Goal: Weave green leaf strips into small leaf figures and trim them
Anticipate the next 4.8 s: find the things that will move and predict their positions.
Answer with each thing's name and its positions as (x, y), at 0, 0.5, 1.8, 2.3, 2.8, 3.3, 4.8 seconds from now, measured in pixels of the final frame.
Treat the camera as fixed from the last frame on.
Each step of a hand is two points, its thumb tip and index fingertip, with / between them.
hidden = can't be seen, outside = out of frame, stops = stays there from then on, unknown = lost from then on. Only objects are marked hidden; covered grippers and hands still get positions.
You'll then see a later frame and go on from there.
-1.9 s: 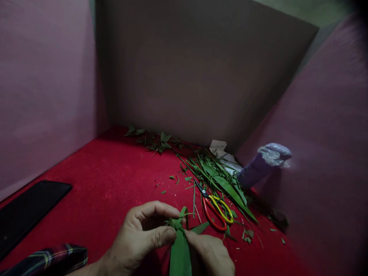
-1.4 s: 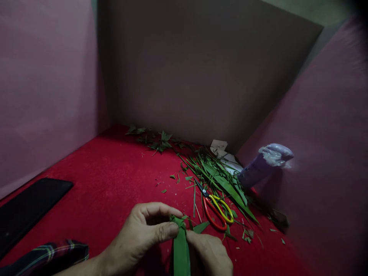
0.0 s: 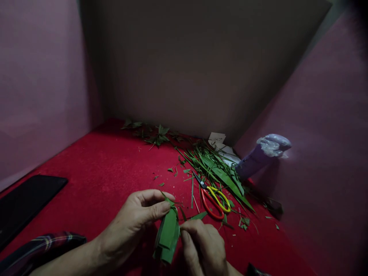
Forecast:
partly woven green leaf figure with long flaps: (168, 229) (170, 221) (181, 223) (181, 225) (183, 228) (183, 224) (180, 206)
left hand: (174, 202)/(175, 200) (174, 200)/(170, 201) (178, 206)/(176, 201) (178, 211)/(179, 209) (180, 214)/(178, 208) (169, 198)/(166, 196) (171, 201)/(166, 204)
right hand: (186, 235)/(178, 236) (186, 250)/(186, 213) (187, 231)/(181, 230) (186, 235)/(180, 232) (189, 231)/(184, 232) (191, 226)/(186, 230) (190, 199)/(190, 208)

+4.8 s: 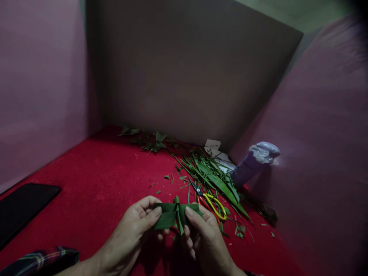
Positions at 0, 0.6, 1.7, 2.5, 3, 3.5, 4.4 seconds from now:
partly woven green leaf figure with long flaps: (176, 214) (179, 214) (169, 206) (162, 168) (162, 168) (162, 170) (163, 172)
left hand: (167, 209)/(162, 212) (167, 204)/(165, 199) (170, 206)/(165, 210) (162, 164)/(159, 169) (161, 165)/(159, 169) (160, 167)/(157, 172) (162, 175)/(158, 166)
right hand: (186, 206)/(186, 216) (186, 210)/(188, 221) (177, 197)/(179, 205) (169, 162)/(170, 169) (169, 164)/(168, 172) (170, 164)/(171, 170) (168, 169)/(170, 170)

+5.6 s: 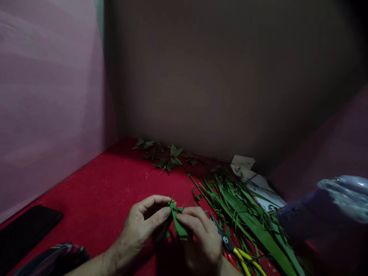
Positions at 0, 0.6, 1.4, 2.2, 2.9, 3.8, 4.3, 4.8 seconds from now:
partly woven green leaf figure with long flaps: (175, 218) (169, 215) (159, 208) (160, 209) (164, 207) (162, 218) (169, 224) (173, 220)
left hand: (172, 208)/(172, 204) (167, 202)/(170, 200) (162, 194)/(162, 194) (162, 195)/(161, 198) (154, 191)/(162, 191) (162, 197)/(162, 195) (169, 205)/(168, 202) (166, 204)/(169, 197)
right hand: (187, 225)/(176, 218) (194, 236)/(182, 211) (180, 220)/(176, 228) (179, 223)/(177, 232) (178, 220)/(179, 233) (183, 214)/(175, 216) (174, 211)/(171, 216) (175, 211)/(176, 219)

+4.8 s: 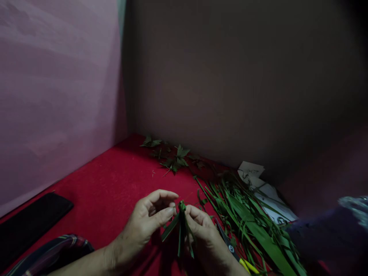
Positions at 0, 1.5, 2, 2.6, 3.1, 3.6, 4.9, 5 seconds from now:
partly woven green leaf figure with long flaps: (181, 222) (184, 222) (184, 222) (180, 224) (184, 218) (183, 219) (177, 235) (177, 235)
finished woven leaf butterfly: (174, 163) (174, 163) (174, 163) (174, 163) (174, 163) (174, 163) (167, 209) (167, 210)
left hand: (175, 205)/(178, 198) (168, 194)/(168, 189) (179, 208)/(178, 204) (178, 206)/(178, 206) (170, 193)/(173, 188) unknown
right hand: (183, 213)/(183, 221) (183, 215)/(185, 224) (182, 219)/(185, 226) (182, 217)/(180, 225) (185, 215)/(185, 222) (187, 214)/(186, 221) (184, 226)/(182, 232) (183, 225)/(182, 231)

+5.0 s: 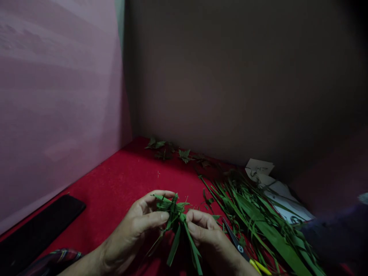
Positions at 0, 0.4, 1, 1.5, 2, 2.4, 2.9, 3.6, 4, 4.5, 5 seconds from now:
partly woven green leaf figure with long flaps: (183, 233) (184, 232) (183, 234) (183, 233) (187, 230) (189, 227) (190, 216) (182, 221) (182, 220) (186, 216) (183, 227)
finished woven leaf butterfly: (172, 209) (170, 210) (167, 212) (167, 212) (166, 205) (163, 193) (177, 174) stops
left hand: (172, 213)/(173, 195) (171, 211)/(172, 201) (169, 202)/(168, 198) (169, 205)/(170, 202) (165, 199)/(166, 194) (165, 184)/(164, 187) (183, 201)/(186, 199) (186, 214)/(186, 207) (186, 213)/(185, 213) (190, 220)/(188, 221) (187, 215)/(185, 216)
right hand: (188, 223)/(188, 230) (189, 222)/(191, 231) (187, 223)/(188, 229) (187, 223)/(188, 228) (190, 220)/(189, 227) (190, 215)/(192, 225) (195, 208)/(194, 214) (190, 216)/(192, 216) (186, 225)/(189, 219) (196, 225)/(192, 219) (198, 220)/(192, 223)

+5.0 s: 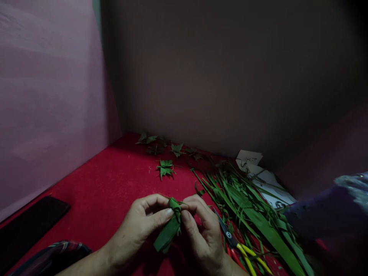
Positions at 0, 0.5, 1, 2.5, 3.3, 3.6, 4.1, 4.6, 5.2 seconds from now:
partly woven green leaf figure with long flaps: (171, 222) (170, 222) (169, 222) (166, 222) (170, 215) (171, 232) (167, 242) (165, 241) (166, 235)
left hand: (175, 209)/(174, 210) (174, 209)/(170, 212) (174, 209)/(169, 212) (176, 210)/(170, 213) (176, 213)/(173, 215) (174, 230)/(182, 235) (161, 252)/(178, 267) (157, 257)/(175, 265) (157, 249)/(172, 254)
right hand: (186, 214)/(180, 216) (183, 208)/(180, 214) (186, 203)/(187, 213) (180, 210)/(184, 220) (189, 207)/(185, 217) (200, 201)/(189, 205) (205, 247)/(193, 248) (192, 259)/(181, 266) (188, 252)/(177, 264)

